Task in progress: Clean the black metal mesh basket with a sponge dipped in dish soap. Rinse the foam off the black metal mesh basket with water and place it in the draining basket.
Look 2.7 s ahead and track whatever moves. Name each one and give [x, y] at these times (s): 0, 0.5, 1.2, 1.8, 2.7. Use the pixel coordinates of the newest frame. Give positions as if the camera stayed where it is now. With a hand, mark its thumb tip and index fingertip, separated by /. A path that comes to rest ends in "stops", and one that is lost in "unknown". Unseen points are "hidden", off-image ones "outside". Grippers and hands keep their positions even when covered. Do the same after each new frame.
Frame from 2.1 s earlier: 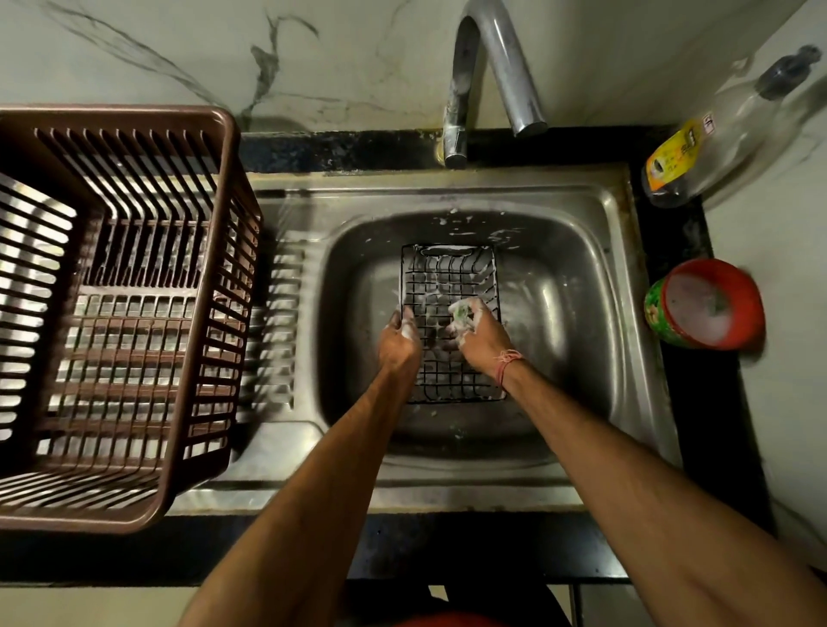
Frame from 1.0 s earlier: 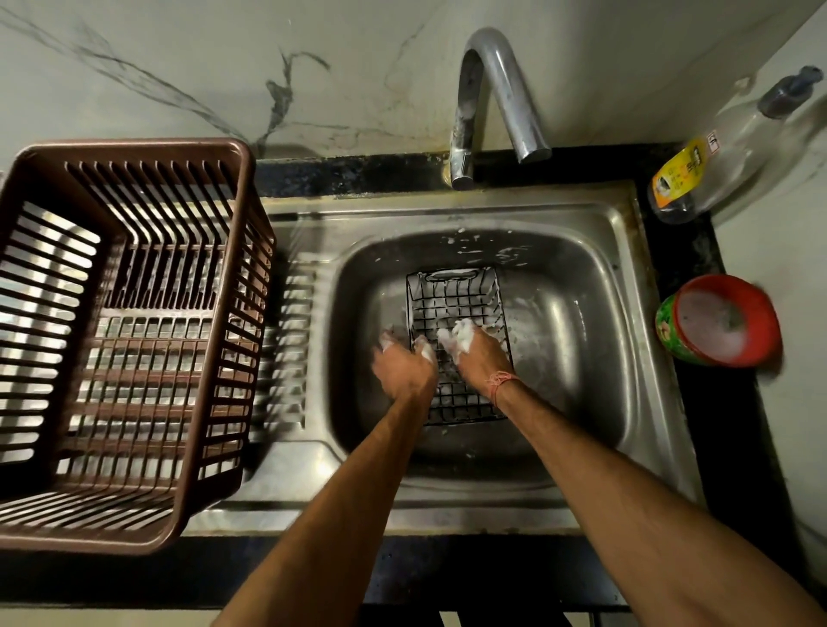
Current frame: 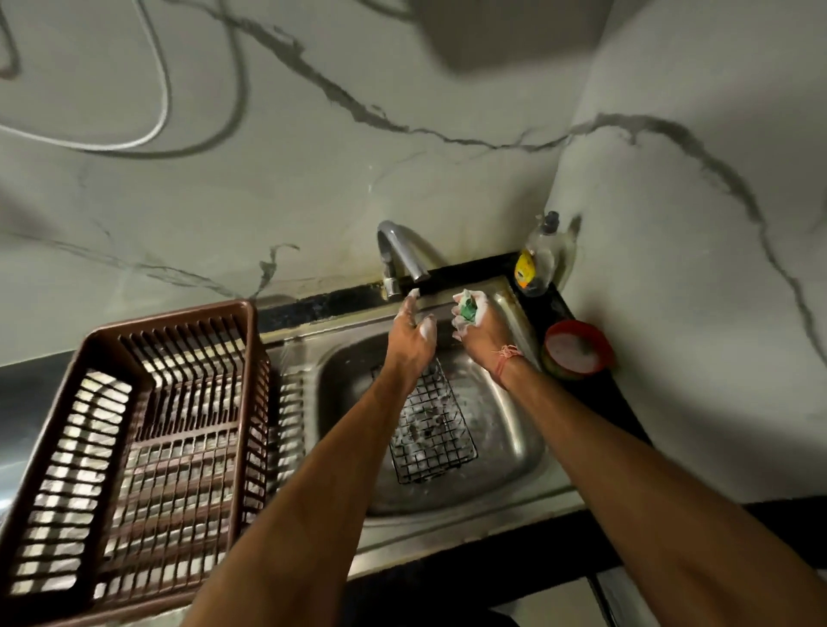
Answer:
green sponge: [468, 309] [595, 323] [570, 342] [577, 349] [588, 358]
left hand: [427, 323]/[414, 295] [551, 334]/[542, 299] [546, 332]/[539, 298] [534, 335]/[527, 299] [367, 334]/[355, 304]
right hand: [461, 322]/[456, 299] [601, 338]/[607, 326] [567, 348]/[575, 345] [567, 331]/[583, 323] [394, 312]/[400, 276]

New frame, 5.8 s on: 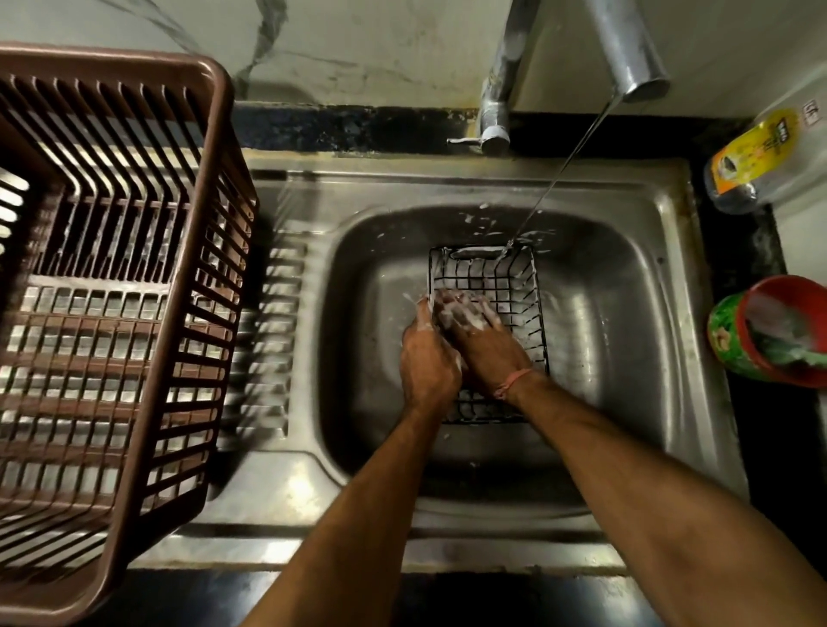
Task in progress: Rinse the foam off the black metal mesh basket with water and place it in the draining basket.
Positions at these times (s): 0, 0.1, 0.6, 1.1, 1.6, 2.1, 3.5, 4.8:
black metal mesh basket: hidden hidden hidden [484, 331] [484, 331] [489, 330] [496, 322] [502, 320]

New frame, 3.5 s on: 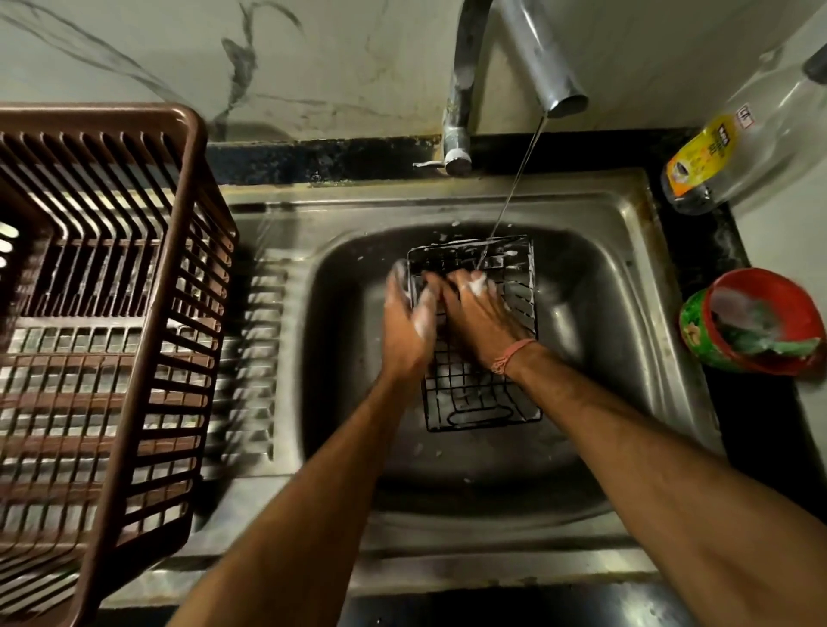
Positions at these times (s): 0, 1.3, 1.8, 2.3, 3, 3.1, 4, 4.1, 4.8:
black metal mesh basket: [476, 334] [480, 331] [489, 337] [484, 322] [509, 303] [517, 305] [518, 296] [519, 288] [534, 274]
left hand: [435, 285]/[406, 264] [404, 293]/[414, 277] [405, 298]/[421, 294] [390, 303]/[406, 277] [393, 273]/[425, 251] [401, 263]/[425, 250] [388, 272]/[413, 243] [389, 264]/[415, 236] [406, 222]/[430, 198]
right hand: [457, 328]/[433, 268] [441, 301]/[464, 256] [425, 300]/[455, 257] [434, 286]/[442, 234] [458, 287]/[478, 223] [443, 294]/[462, 231] [457, 320]/[439, 262] [466, 324]/[445, 264] [475, 296]/[461, 235]

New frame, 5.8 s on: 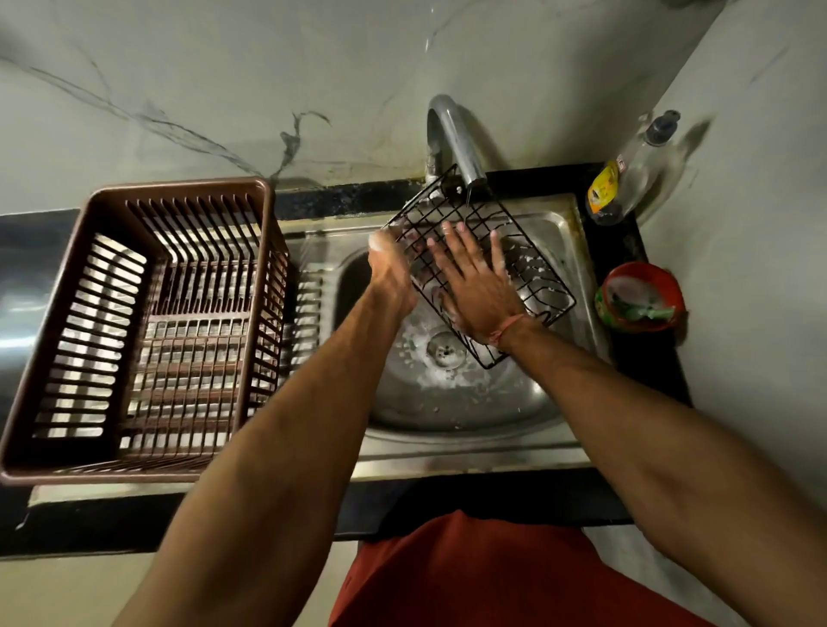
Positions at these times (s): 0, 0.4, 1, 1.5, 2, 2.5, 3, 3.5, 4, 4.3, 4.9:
black metal mesh basket: [481, 268] [486, 275] [486, 283] [494, 281] [488, 277] [487, 263] [496, 252] [482, 253] [485, 262] [488, 265] [481, 284]
left hand: [392, 238]/[414, 222] [402, 236]/[425, 226] [401, 250]/[420, 245] [420, 228]/[456, 223] [405, 234]/[434, 232] [402, 234]/[425, 227] [408, 217]/[430, 210] [395, 226]/[417, 211] [399, 218]/[423, 218] [398, 233]/[422, 224] [442, 197]/[450, 213]
right hand: [440, 286]/[437, 238] [434, 287]/[433, 237] [439, 301]/[416, 264] [463, 255]/[487, 209] [444, 254]/[453, 214] [450, 185]/[440, 198] [434, 245]/[435, 228] [429, 246]/[447, 201] [437, 271]/[435, 230] [446, 254]/[463, 209] [428, 257]/[421, 242]

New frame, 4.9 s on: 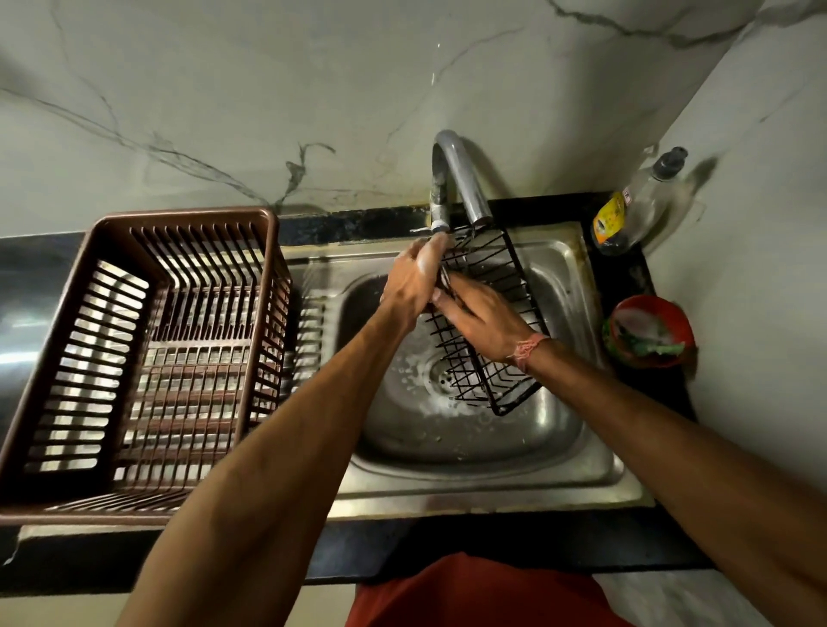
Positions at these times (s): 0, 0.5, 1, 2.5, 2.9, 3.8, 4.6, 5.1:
black metal mesh basket: [486, 319] [487, 320] [485, 320] [468, 301] [457, 304] [456, 301] [459, 303] [456, 294]
left hand: [446, 233]/[455, 246] [472, 225]/[471, 248] [442, 233]/[451, 256] [408, 234]/[428, 254] [416, 237]/[436, 252] [402, 233]/[424, 244] [413, 229]/[432, 247] [404, 238]/[402, 272]
right hand: [432, 292]/[425, 275] [493, 243]/[470, 263] [498, 231]/[501, 260] [470, 215]/[483, 244] [434, 270]/[427, 228] [421, 250]/[431, 216] [469, 217]/[471, 252] [499, 199]/[500, 235]

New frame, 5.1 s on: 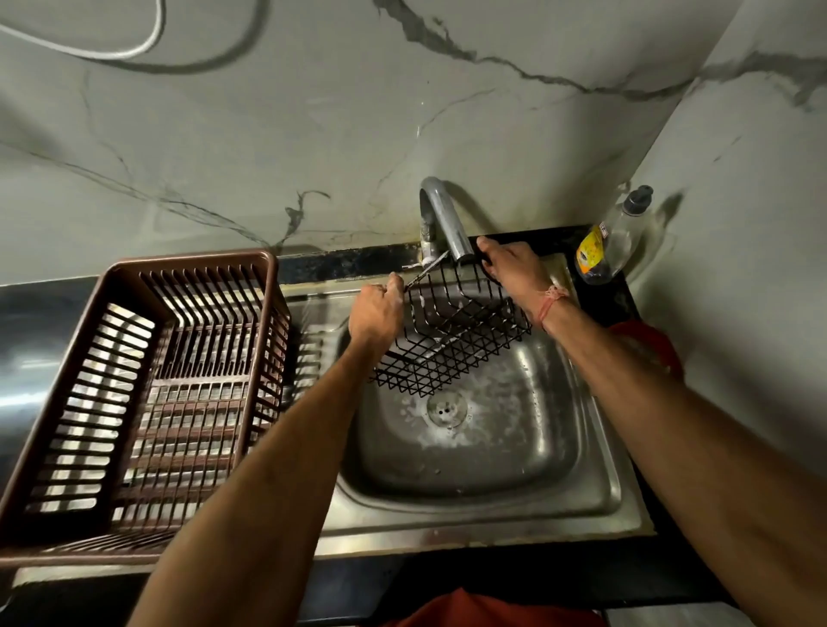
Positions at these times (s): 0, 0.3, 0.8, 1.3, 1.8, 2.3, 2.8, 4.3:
left hand: [395, 275]/[395, 307] [400, 275]/[401, 302] [413, 257]/[401, 295] [416, 268]/[408, 288] [409, 259]/[400, 281] [425, 257]/[423, 285] [413, 253]/[408, 288] [416, 259]/[410, 295]
right hand: [482, 237]/[484, 270] [461, 254]/[469, 279] [480, 253]/[501, 289] [430, 293]/[434, 260] [430, 288]/[434, 252] [429, 269]/[426, 274] [483, 244]/[478, 273] [432, 295]/[434, 266]

